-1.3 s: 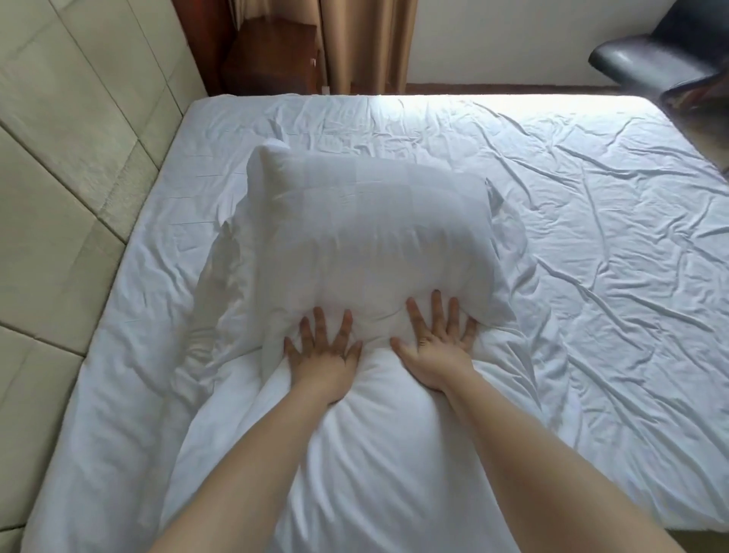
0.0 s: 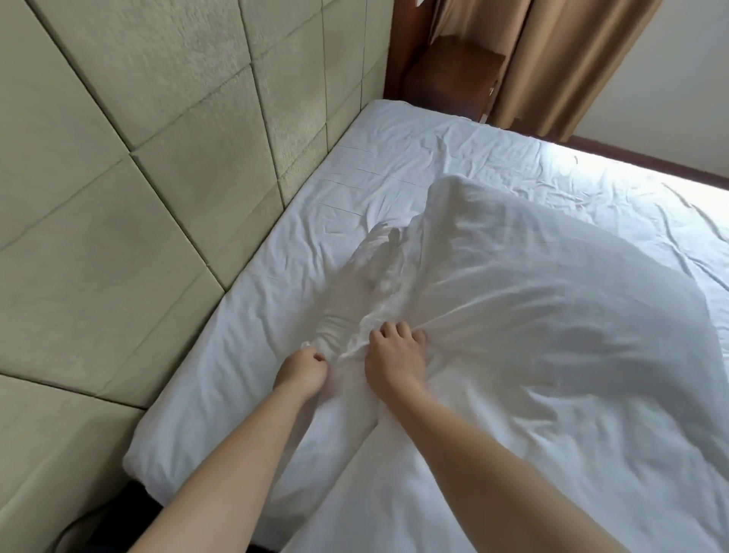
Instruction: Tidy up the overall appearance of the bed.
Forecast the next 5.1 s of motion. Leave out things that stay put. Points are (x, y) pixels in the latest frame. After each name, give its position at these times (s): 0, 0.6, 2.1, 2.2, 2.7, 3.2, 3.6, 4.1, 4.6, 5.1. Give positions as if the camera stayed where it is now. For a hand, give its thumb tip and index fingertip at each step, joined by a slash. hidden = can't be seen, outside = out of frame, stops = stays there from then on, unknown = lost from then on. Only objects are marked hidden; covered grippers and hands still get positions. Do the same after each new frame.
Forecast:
white pillow: (535, 382) (407, 293) (407, 293) (407, 293) (407, 293) (365, 289) (345, 266) (338, 278) (314, 327) (316, 326)
folded white duvet: (342, 353) (356, 332) (263, 273) (258, 272) (244, 283) (170, 256) (210, 293) (184, 274) (521, 337) (521, 337)
left hand: (317, 363)/(323, 365) (313, 397)/(323, 377) (194, 317)/(187, 315) (190, 320)/(183, 311) (226, 295)/(240, 297) (140, 250)/(157, 254) (180, 321)/(178, 317) (171, 309)/(166, 286) (259, 272)/(234, 268) (224, 260)/(211, 278)
right hand: (381, 361)/(377, 355) (327, 349)/(316, 341) (211, 293)/(215, 298) (205, 280)/(208, 281) (274, 294)/(255, 280) (206, 200)/(205, 200) (211, 271)/(216, 277) (212, 221)/(213, 210) (341, 229)/(361, 204) (410, 247)/(425, 274)

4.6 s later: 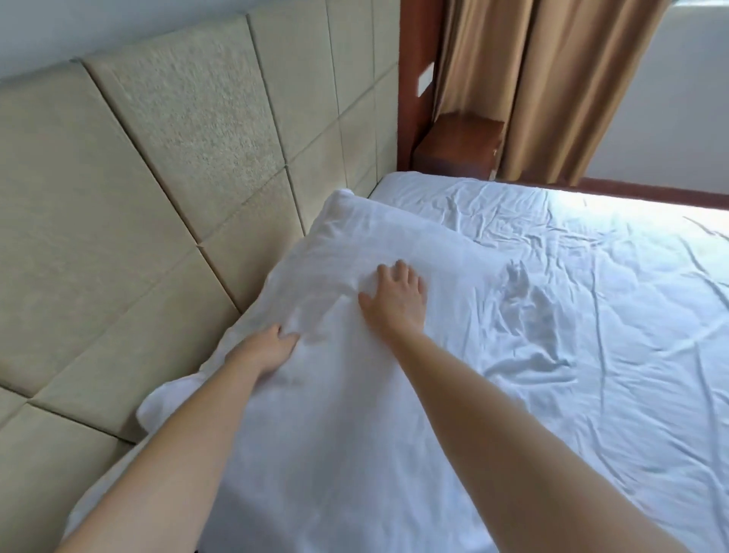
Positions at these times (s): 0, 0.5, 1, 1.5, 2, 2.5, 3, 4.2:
white pillow: (347, 376) (349, 376) (294, 320) (304, 337) (322, 381) (308, 339) (293, 326) (389, 379)
left hand: (299, 330)/(279, 328) (271, 322)/(260, 337) (237, 277)/(219, 284) (320, 312)/(295, 293) (379, 500)/(359, 427) (301, 357)/(282, 336) (255, 292)/(217, 297) (377, 340)/(354, 320)
right hand: (365, 289)/(381, 267) (424, 300)/(442, 323) (353, 258)/(384, 268) (386, 328)/(405, 318) (461, 417)/(463, 396) (371, 323)/(395, 327) (352, 288)/(399, 298) (452, 336)/(475, 294)

